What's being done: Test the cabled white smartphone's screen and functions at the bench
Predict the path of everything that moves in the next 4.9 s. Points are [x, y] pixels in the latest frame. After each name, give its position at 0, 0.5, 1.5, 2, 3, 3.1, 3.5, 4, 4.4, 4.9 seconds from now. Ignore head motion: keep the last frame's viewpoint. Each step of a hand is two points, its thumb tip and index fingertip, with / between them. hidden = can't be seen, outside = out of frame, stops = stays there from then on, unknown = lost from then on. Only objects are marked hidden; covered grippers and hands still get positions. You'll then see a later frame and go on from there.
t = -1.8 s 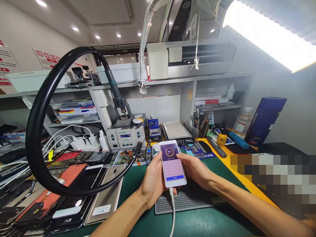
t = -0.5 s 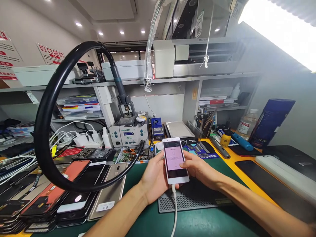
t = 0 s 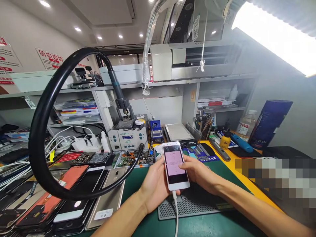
left hand: [167, 153]/[183, 160] [168, 156]/[184, 166] [168, 156]/[183, 158] [165, 153]/[181, 157] [168, 155]/[182, 161] [169, 156]/[181, 162] [166, 156]/[180, 163] [167, 152]/[182, 162] [166, 153]/[181, 163] [166, 155]/[182, 165]
right hand: [178, 165]/[170, 160] [179, 153]/[167, 159] [193, 147]/[169, 155] [191, 151]/[169, 156] [185, 150]/[171, 155] [184, 150]/[171, 156] [184, 150]/[172, 159] [184, 151]/[172, 159] [180, 152]/[170, 158] [181, 155]/[170, 161]

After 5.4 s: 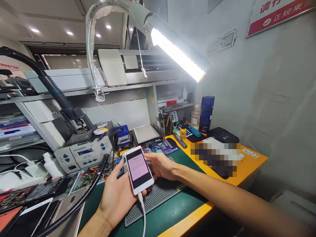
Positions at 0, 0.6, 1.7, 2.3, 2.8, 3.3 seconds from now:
right hand: [144, 155]/[136, 166] [144, 158]/[138, 167] [142, 163]/[138, 167] [144, 159]/[137, 168] stops

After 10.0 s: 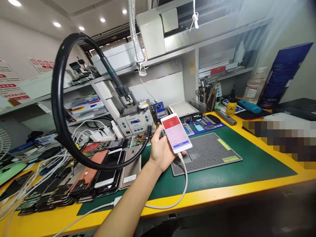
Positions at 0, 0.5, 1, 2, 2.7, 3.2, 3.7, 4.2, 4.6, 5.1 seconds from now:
white smartphone with charging cable: [176, 133] [176, 133] [176, 133] [178, 134] [185, 138] [186, 140] [183, 138] stops
left hand: [162, 125]/[182, 128] [162, 125]/[181, 127] [162, 125]/[182, 127] [165, 125]/[183, 127] [171, 126]/[192, 130] [173, 128]/[192, 134] [170, 126]/[191, 131] [168, 126]/[189, 131] [170, 126]/[190, 131] [172, 127]/[191, 132]

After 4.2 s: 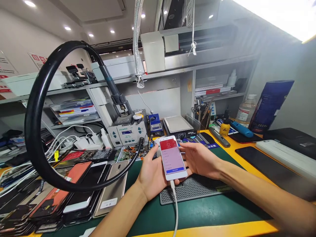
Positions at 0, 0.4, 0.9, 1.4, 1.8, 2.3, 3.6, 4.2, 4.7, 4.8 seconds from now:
left hand: [160, 144]/[181, 151] [161, 144]/[182, 152] [163, 145]/[183, 153] [163, 147]/[183, 152] [164, 147]/[183, 154] [166, 147]/[183, 153] [166, 148]/[183, 153] [166, 148]/[182, 152] [169, 154]/[180, 151] [171, 156]/[179, 151]
right hand: [179, 144]/[169, 151] [179, 147]/[169, 152] [179, 148]/[170, 152] [179, 149]/[169, 153] [179, 149]/[170, 153] [179, 146]/[169, 151] [179, 147]/[169, 152] [179, 147]/[169, 153] [178, 153]/[170, 152] [178, 155]/[170, 152]

